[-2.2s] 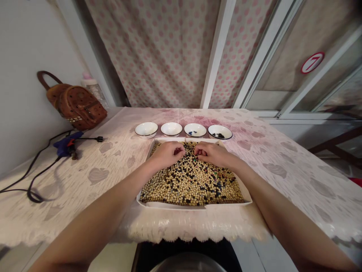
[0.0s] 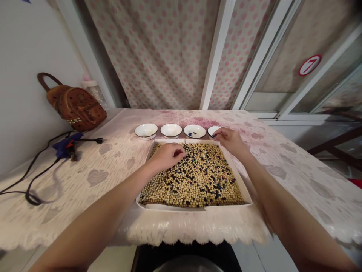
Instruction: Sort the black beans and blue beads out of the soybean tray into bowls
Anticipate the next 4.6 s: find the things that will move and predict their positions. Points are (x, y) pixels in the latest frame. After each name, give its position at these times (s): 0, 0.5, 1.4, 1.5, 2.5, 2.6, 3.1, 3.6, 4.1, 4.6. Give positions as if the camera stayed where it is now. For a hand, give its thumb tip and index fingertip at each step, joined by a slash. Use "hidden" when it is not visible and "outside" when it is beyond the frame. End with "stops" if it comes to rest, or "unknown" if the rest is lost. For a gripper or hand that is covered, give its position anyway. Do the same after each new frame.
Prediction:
blue bead: hidden hidden hidden hidden hidden hidden hidden (201, 155) (199, 134) hidden
right hand: (218, 137)/(213, 136) (204, 159)/(201, 159) (217, 136)/(217, 137) (223, 135)/(222, 136) (208, 151)/(202, 153) (208, 152)/(202, 154) (208, 161)/(202, 159) (205, 158)/(203, 158) (201, 135)/(199, 135) (210, 146)/(207, 149)

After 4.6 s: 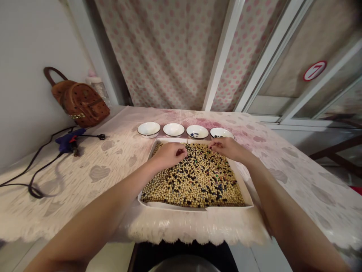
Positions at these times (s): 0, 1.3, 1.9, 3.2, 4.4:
black bean: hidden (204, 150) (223, 139) hidden hidden
right hand: (212, 147)/(209, 150) (210, 153)/(205, 154) (222, 135)/(224, 138) (208, 152)/(202, 152) (227, 138)/(223, 137)

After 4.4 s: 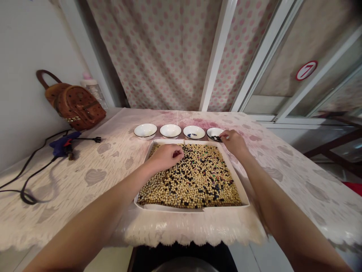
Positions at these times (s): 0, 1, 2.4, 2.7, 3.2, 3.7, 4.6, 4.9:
black bean: hidden hidden hidden hidden (202, 153) (206, 144) (219, 134) hidden
right hand: (223, 137)/(220, 137) (200, 164)/(196, 165) (203, 156)/(203, 158) (202, 154)/(205, 157) (202, 156)/(203, 155) (205, 143)/(207, 149) (220, 135)/(219, 136) (211, 154)/(212, 158)

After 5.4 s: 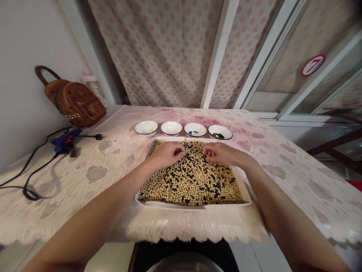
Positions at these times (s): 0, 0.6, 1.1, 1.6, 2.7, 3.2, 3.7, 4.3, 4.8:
black bean: hidden (205, 150) (224, 134) hidden hidden hidden hidden hidden hidden
black bean: hidden hidden hidden hidden (197, 149) (222, 132) hidden hidden hidden
right hand: (209, 160)/(207, 158) (208, 151)/(207, 153) (228, 135)/(224, 135) (205, 147)/(198, 147) (203, 153)/(197, 152) (226, 134)/(222, 132) (198, 155)/(188, 156) (202, 159)/(195, 159) (202, 160)/(196, 159)

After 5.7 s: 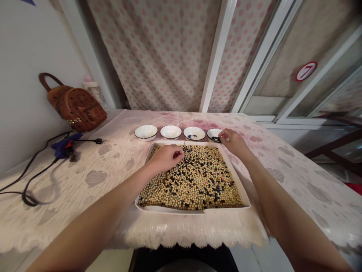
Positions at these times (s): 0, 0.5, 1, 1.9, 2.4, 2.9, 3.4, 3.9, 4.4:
black bean: hidden hidden hidden hidden hidden hidden hidden (195, 162) (212, 135)
left hand: (183, 156)/(183, 159) (182, 156)/(183, 159) (183, 156)/(183, 159) (183, 157)/(183, 159) (181, 152)/(183, 153) (183, 157)/(192, 160) (177, 152)/(186, 156) stops
right hand: (222, 138)/(219, 137) (220, 138)/(215, 137) (205, 163)/(200, 162) (217, 138)/(214, 138) (221, 136)/(217, 134) (202, 155)/(194, 161) (201, 164)/(194, 164) (201, 162)/(196, 164) (215, 139)/(212, 136)

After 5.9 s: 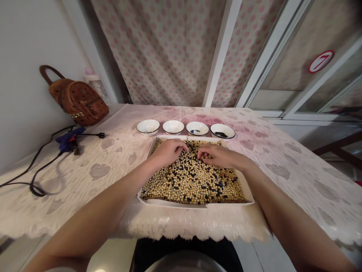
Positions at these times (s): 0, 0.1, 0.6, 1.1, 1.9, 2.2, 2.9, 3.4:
right hand: (205, 160)/(200, 161) (205, 160)/(200, 160) (203, 160)/(201, 162) (203, 155)/(199, 157) (206, 150)/(203, 151) (215, 153)/(214, 156) (215, 162)/(211, 162) (212, 158)/(210, 159)

